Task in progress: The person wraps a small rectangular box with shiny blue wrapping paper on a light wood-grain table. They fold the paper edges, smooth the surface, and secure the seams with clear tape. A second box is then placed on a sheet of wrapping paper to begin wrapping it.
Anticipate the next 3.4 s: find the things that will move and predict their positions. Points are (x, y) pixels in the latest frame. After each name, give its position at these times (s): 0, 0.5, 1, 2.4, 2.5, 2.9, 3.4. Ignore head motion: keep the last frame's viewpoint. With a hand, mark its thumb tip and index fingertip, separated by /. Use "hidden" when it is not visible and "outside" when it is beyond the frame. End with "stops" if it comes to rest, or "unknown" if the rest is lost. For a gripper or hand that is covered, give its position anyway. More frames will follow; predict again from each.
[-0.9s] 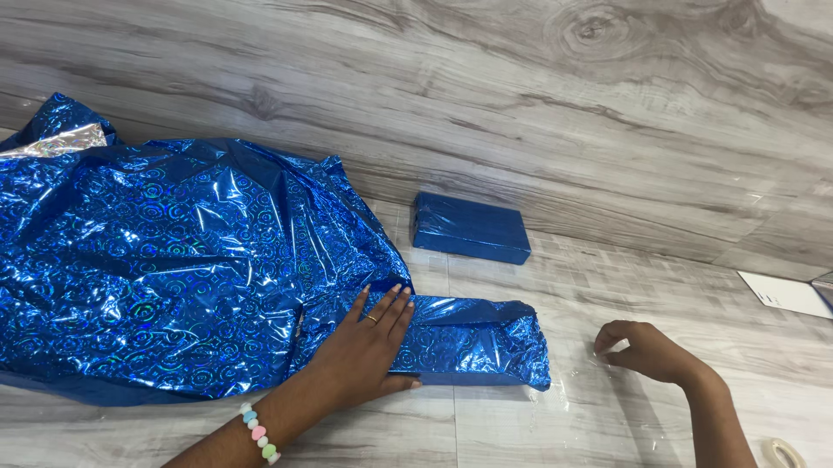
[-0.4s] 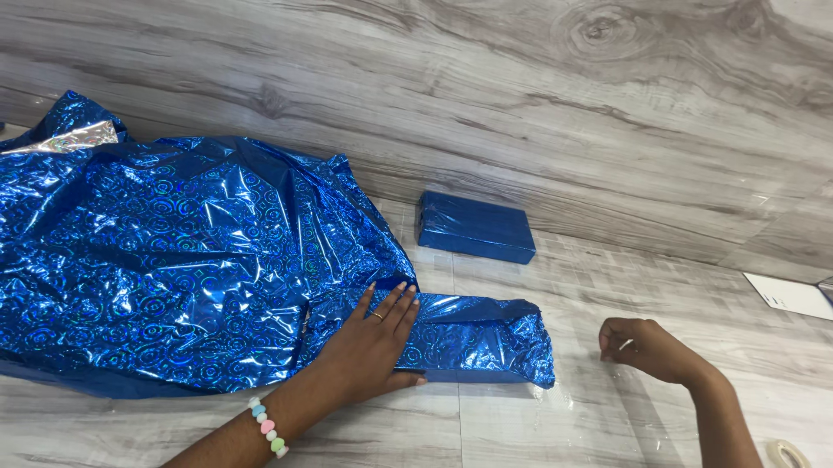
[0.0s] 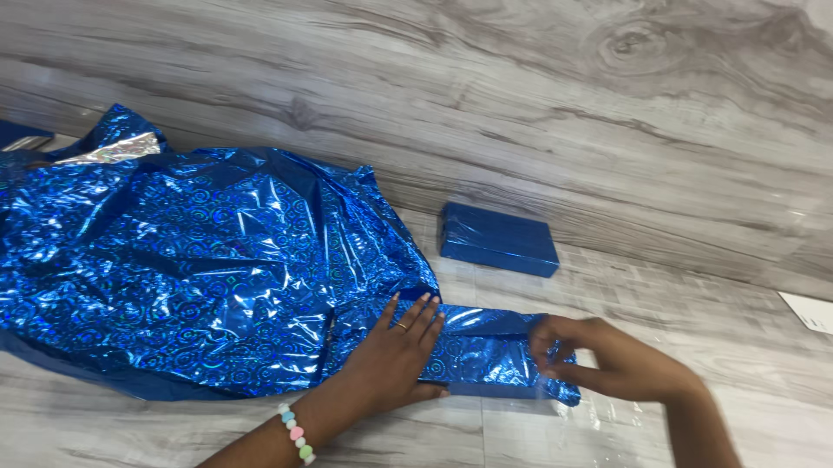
small strip of clear tape: (543, 371) (447, 307) (453, 317) (457, 324) stops
left hand: (447, 395)/(437, 314) (445, 397)/(437, 316) (447, 397)/(437, 315) (446, 396)/(429, 306) (449, 392)/(422, 303) (438, 395)/(415, 301) (437, 388)/(414, 297)
right hand: (548, 377)/(540, 363) (455, 320)/(446, 301) (462, 334)/(444, 289) (512, 377)/(485, 354) (540, 349)/(523, 337) (614, 390)/(586, 360) (596, 413)/(588, 403)

